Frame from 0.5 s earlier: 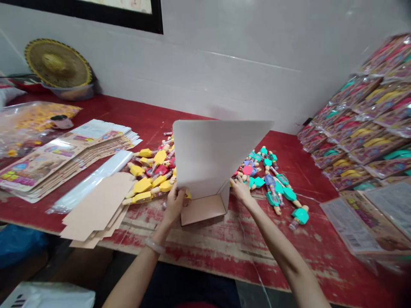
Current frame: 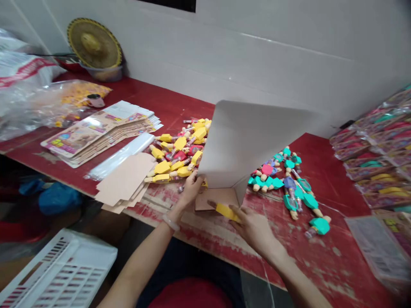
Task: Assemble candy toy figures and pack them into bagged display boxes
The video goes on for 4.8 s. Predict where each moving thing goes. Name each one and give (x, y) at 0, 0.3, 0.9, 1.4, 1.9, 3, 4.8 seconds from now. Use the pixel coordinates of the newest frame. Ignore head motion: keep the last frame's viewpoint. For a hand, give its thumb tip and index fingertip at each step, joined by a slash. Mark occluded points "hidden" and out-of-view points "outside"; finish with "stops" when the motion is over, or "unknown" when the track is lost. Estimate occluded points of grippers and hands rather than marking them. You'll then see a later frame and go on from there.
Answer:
printed cardboard display box: (226, 175) (228, 173) (196, 189) (146, 192) (214, 175) (208, 172) hidden
yellow candy toy figure: (204, 182) (204, 182) (176, 202) (140, 220) (192, 183) hidden hidden
yellow candy toy figure: (225, 210) (208, 205) (179, 210) (145, 229) (197, 195) hidden hidden
yellow candy toy figure: hidden hidden hidden (226, 178) (211, 212) hidden hidden
left hand: (204, 176)/(204, 176) (205, 176)/(206, 176) (171, 196)/(174, 196) (133, 208)/(135, 212) (199, 181)/(192, 175) (194, 180)/(192, 178) unknown
right hand: (236, 221)/(233, 208) (218, 205)/(212, 205) (224, 196)/(223, 198) (231, 183)/(232, 180) (222, 219)/(217, 210) unknown

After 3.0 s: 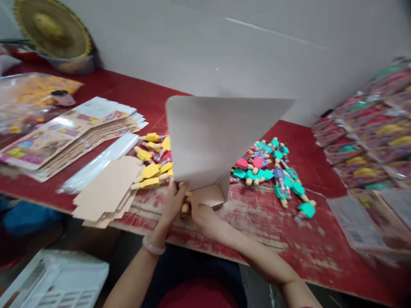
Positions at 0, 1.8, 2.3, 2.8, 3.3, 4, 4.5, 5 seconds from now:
green candy toy figure: hidden (241, 179) (241, 179) (239, 179) (227, 206) (205, 191) (205, 192) (200, 190)
green candy toy figure: hidden hidden (279, 221) (279, 221) (279, 221) (279, 221) (253, 228) (206, 201)

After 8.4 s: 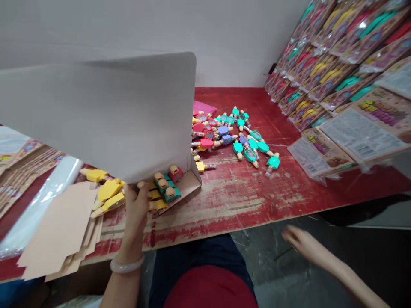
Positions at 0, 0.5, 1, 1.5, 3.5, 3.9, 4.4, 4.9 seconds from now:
red candy toy figure: (206, 144) (204, 152) (194, 180) (182, 170) (184, 167) stops
purple candy toy figure: hidden (225, 151) (225, 151) (225, 151) (225, 151) (222, 164) (189, 187) (183, 190)
right hand: (259, 207)/(258, 200) (212, 156)/(210, 145) (202, 184)/(202, 178) (187, 175)/(187, 168) (205, 155)/(202, 150) (221, 164)/(224, 160) (196, 175)/(199, 175) (185, 189)/(191, 186)

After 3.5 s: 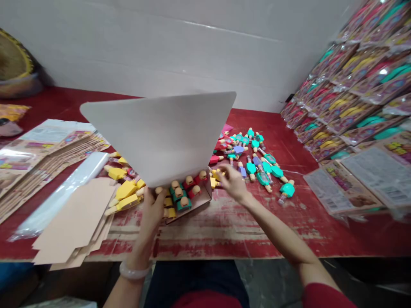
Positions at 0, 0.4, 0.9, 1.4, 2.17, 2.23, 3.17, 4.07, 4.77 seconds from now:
printed cardboard display box: (177, 174) (176, 171) (178, 174) (179, 174) (169, 178) (164, 180) (158, 182) (161, 180) (163, 181)
yellow candy toy figure: (161, 191) (160, 189) (160, 190) (161, 191) (153, 196) (148, 200) stops
yellow candy toy figure: (168, 202) (168, 200) (169, 201) (169, 202) (161, 207) (157, 211) (154, 213) (155, 211) (156, 211)
yellow candy toy figure: (170, 212) (170, 211) (171, 213) (171, 213) (163, 218) (160, 222) stops
green candy toy figure: (175, 187) (175, 186) (176, 187) (176, 187) (169, 191) (164, 194) stops
green candy toy figure: (179, 195) (179, 193) (179, 195) (179, 195) (172, 200) (168, 202) stops
green candy toy figure: (184, 205) (184, 204) (184, 204) (183, 205) (177, 209) (174, 211) (170, 213) stops
red candy toy figure: (189, 183) (189, 182) (190, 183) (190, 183) (183, 185) (179, 187) (174, 189) stops
red candy toy figure: (201, 178) (200, 177) (202, 178) (202, 178) (195, 180) (191, 181) (187, 182) stops
red candy toy figure: (195, 192) (194, 191) (195, 192) (195, 192) (186, 192) (182, 194) stops
purple candy toy figure: (242, 171) (235, 181) (205, 199) (199, 201) (191, 199) (188, 201) (182, 204) stops
red candy toy figure: hidden hidden hidden hidden (212, 158) (212, 158) hidden (193, 188) (192, 188)
red candy toy figure: hidden hidden hidden hidden hidden hidden hidden (218, 180) (203, 207)
left hand: (164, 188)/(158, 184) (164, 189)/(158, 184) (165, 189)/(159, 184) (164, 190)/(159, 184) (156, 195)/(150, 194) (153, 198)/(146, 198) (150, 201)/(138, 197) (149, 201)/(139, 196) (150, 201)/(141, 194)
right hand: (220, 170)/(218, 165) (233, 181)/(237, 177) (211, 188)/(213, 188) (198, 200)/(204, 198) (220, 165)/(217, 160) (219, 158)/(215, 155) unknown

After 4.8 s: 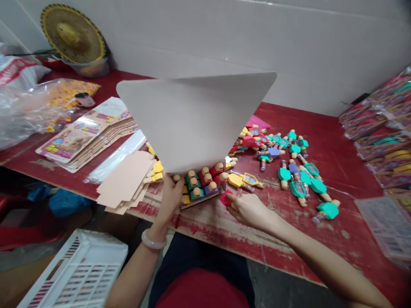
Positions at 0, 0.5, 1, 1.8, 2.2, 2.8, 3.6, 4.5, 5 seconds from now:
printed cardboard display box: (195, 164) (197, 161) (224, 217) (202, 178) (202, 179) (197, 180) (227, 206) (227, 198) (227, 198)
red candy toy figure: (227, 198) (220, 182) hidden hidden hidden hidden hidden hidden hidden
left hand: (181, 179)/(175, 171) (184, 169)/(176, 161) (181, 252)/(174, 217) (181, 201)/(178, 203) (180, 201)/(177, 203) (176, 202)/(173, 201) (227, 243)/(224, 224) (78, 143)/(75, 146) (103, 164)/(101, 169)
right hand: (228, 205)/(229, 202) (219, 174)/(227, 169) unknown

